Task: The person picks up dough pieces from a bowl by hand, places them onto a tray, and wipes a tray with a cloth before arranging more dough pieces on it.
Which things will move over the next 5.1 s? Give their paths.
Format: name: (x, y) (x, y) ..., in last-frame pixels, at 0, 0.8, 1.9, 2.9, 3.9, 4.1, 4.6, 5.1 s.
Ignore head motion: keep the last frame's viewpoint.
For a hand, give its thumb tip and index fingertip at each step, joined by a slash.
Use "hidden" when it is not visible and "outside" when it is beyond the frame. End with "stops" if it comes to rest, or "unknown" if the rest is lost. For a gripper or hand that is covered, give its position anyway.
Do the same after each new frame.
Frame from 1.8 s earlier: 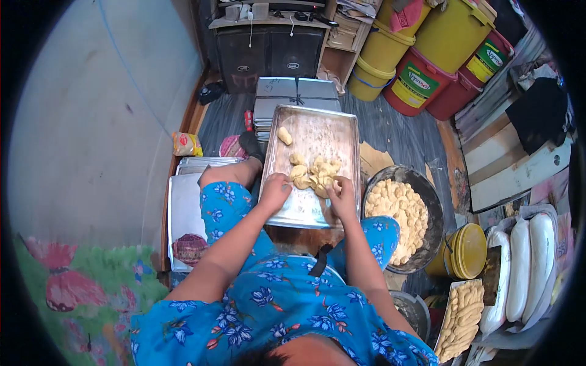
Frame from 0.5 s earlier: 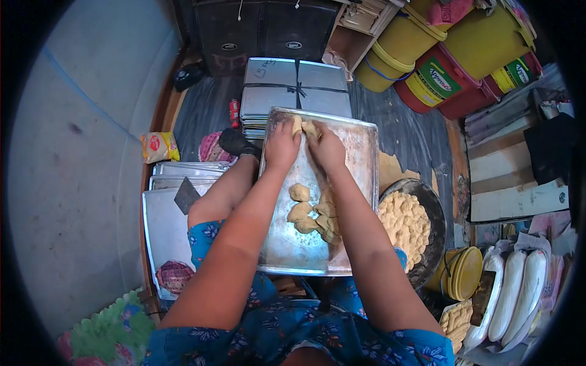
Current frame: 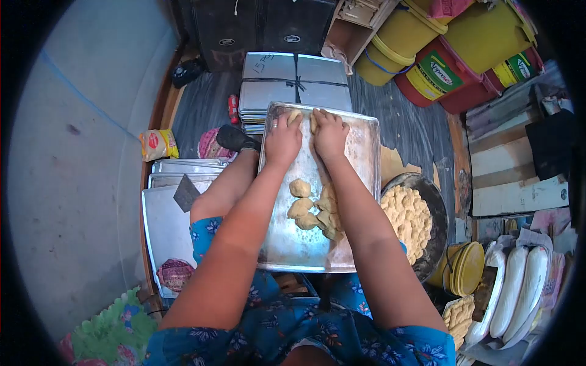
dough piece: (294, 116) (319, 123) stops
dough piece: (314, 121) (331, 125) (341, 128) stops
long dough piece: hidden hidden hidden (333, 195) (339, 156) stops
dough piece: hidden hidden hidden (344, 224) (354, 212) (368, 159) (354, 154) (355, 155)
dough piece: hidden hidden (303, 223) (303, 223) (303, 223) (305, 223) (295, 195) (291, 185)
left hand: (297, 131)/(300, 117) (317, 140)/(322, 122) (344, 163)/(341, 152) (306, 163)/(306, 151) (336, 193)/(336, 173) (321, 236)/(321, 217) (300, 202)/(296, 187) (295, 198)/(290, 180)
right hand: (319, 125)/(315, 111) (337, 123)/(339, 114) (357, 140)/(363, 128) (336, 197)/(335, 191) (354, 216)/(355, 199) (366, 163)/(373, 150) (351, 172)/(354, 154) (328, 234)/(333, 217)

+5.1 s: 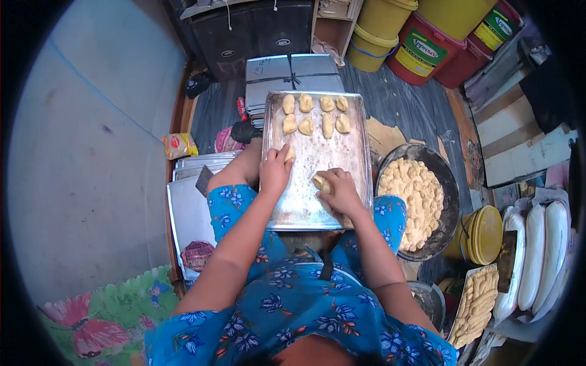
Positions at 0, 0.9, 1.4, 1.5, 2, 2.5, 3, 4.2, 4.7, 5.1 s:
dough piece: hidden (303, 175) (315, 150) (316, 151) (312, 148) (310, 154) stops
dough piece: (321, 183) (327, 172) (331, 150) (329, 154) (332, 151) hidden hidden (333, 155) stops
left hand: (292, 161)/(286, 147) (301, 177)/(297, 171) (314, 160)/(312, 145) (314, 161)/(313, 147) (314, 160)/(318, 150) (294, 158)/(295, 145) (314, 166)/(314, 154) (408, 247)/(412, 232) (406, 243)/(408, 232) (385, 239)/(391, 224)
right hand: (322, 187)/(325, 173) (328, 177)/(334, 170) (328, 164)/(332, 152) (328, 164)/(332, 153) (333, 156)/(337, 143) (328, 161)/(329, 145) (330, 160)/(334, 147) (409, 224)/(417, 214) (405, 223)/(408, 218) (396, 244)/(398, 237)

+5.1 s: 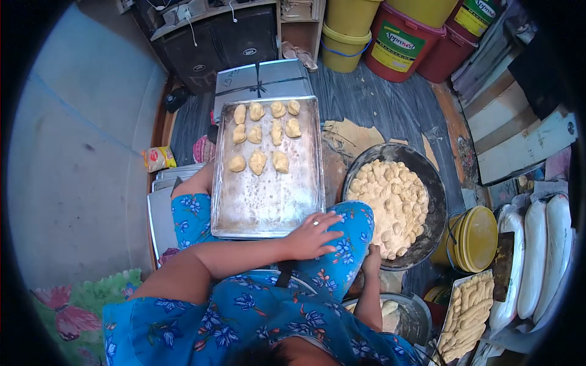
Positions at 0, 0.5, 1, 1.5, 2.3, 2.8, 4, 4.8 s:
dough piece: hidden (274, 209) (302, 159) stops
dough piece: hidden (274, 202) hidden hidden (237, 188) stops
dough piece: hidden hidden hidden hidden hidden hidden (262, 201) (272, 194)
left hand: (333, 250)/(340, 234) (268, 198)/(276, 187) (235, 194)/(234, 180) (236, 192)/(237, 183) (312, 230)/(320, 212) (327, 246)/(338, 231) (245, 194)/(241, 175) (277, 202)/(284, 185)
right hand: (366, 253)/(369, 247) (271, 228)/(276, 214) (294, 166)/(305, 149) (290, 169)/(294, 157) (363, 239)/(375, 233) (365, 234)/(365, 231) (259, 202)/(265, 190) (298, 187)/(303, 176)

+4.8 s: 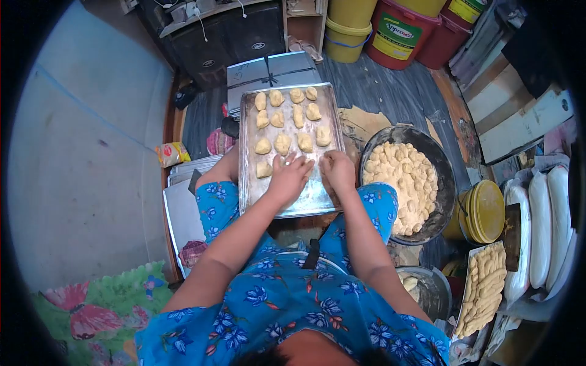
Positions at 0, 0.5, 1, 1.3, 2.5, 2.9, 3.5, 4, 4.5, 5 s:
left hand: (305, 178)/(312, 161) (306, 174)/(302, 159) (284, 176)/(279, 159) (285, 177)/(279, 163) (261, 150)/(255, 142) (263, 129)/(258, 117) (267, 126)/(264, 113) (268, 117)/(263, 104) (394, 199)/(401, 177) (390, 214)/(397, 198)
right hand: (324, 163)/(328, 153) (312, 150)/(307, 132) (318, 156)/(320, 138) (305, 180)/(303, 159) (287, 146)/(280, 137) (286, 147)/(285, 129) (324, 158)/(330, 137) (332, 171)/(339, 150) (395, 192)/(410, 189) (384, 180)/(394, 174)

